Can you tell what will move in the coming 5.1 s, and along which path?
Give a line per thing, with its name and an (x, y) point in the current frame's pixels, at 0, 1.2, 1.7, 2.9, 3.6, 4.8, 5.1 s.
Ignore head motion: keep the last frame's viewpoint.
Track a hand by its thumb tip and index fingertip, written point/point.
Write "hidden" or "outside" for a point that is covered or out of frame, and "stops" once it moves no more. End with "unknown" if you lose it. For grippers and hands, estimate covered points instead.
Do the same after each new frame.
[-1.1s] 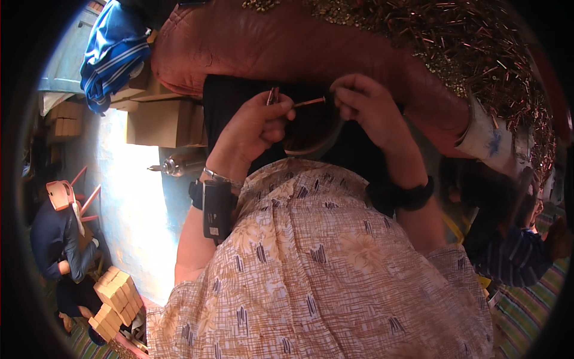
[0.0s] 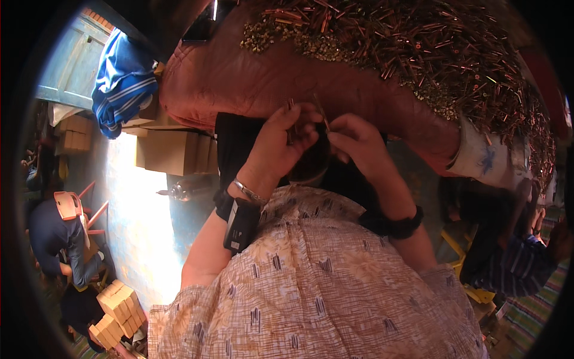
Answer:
thin copper tube: (321, 113) (287, 138) (290, 134) (304, 138) (298, 142) (298, 140) (290, 142)
small bunch of copper tubes: (291, 118) (265, 118) (279, 127) (290, 136) (286, 138) (284, 137) (275, 136)
left hand: (297, 108)/(310, 107) (263, 101)/(274, 101) (281, 111)/(293, 111) (302, 141)/(304, 142) (298, 145)/(299, 146) (296, 144)/(298, 146) (284, 138)/(290, 137)
right hand: (331, 136)/(330, 133) (303, 160)/(303, 159) (296, 147)/(298, 147) (317, 132)/(311, 128) (303, 128)/(308, 136) (301, 126)/(307, 134) (323, 61)/(323, 58)

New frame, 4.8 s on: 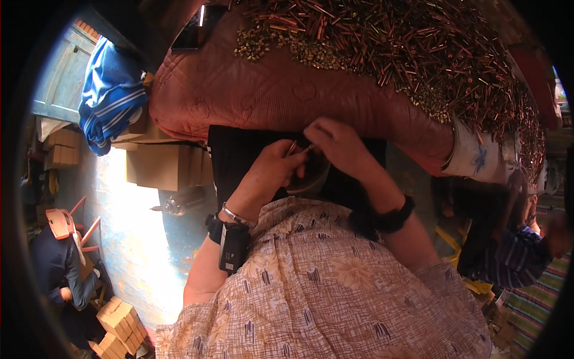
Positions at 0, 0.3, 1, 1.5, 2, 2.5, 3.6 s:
small bunch of copper tubes: (291, 148) (280, 146) hidden hidden (304, 145) (307, 147) hidden
left hand: (304, 155)/(306, 157) (290, 149)/(294, 147) (286, 142)/(297, 140) (299, 141)/(303, 143) (306, 148)/(310, 151) (309, 152)/(313, 155) (317, 138)/(316, 131)
right hand: (309, 136)/(313, 144) (327, 71)/(326, 67) (318, 63)/(317, 56) (314, 117)/(309, 115) (316, 137)/(311, 134) (312, 135)/(316, 142) (368, 86)/(372, 84)

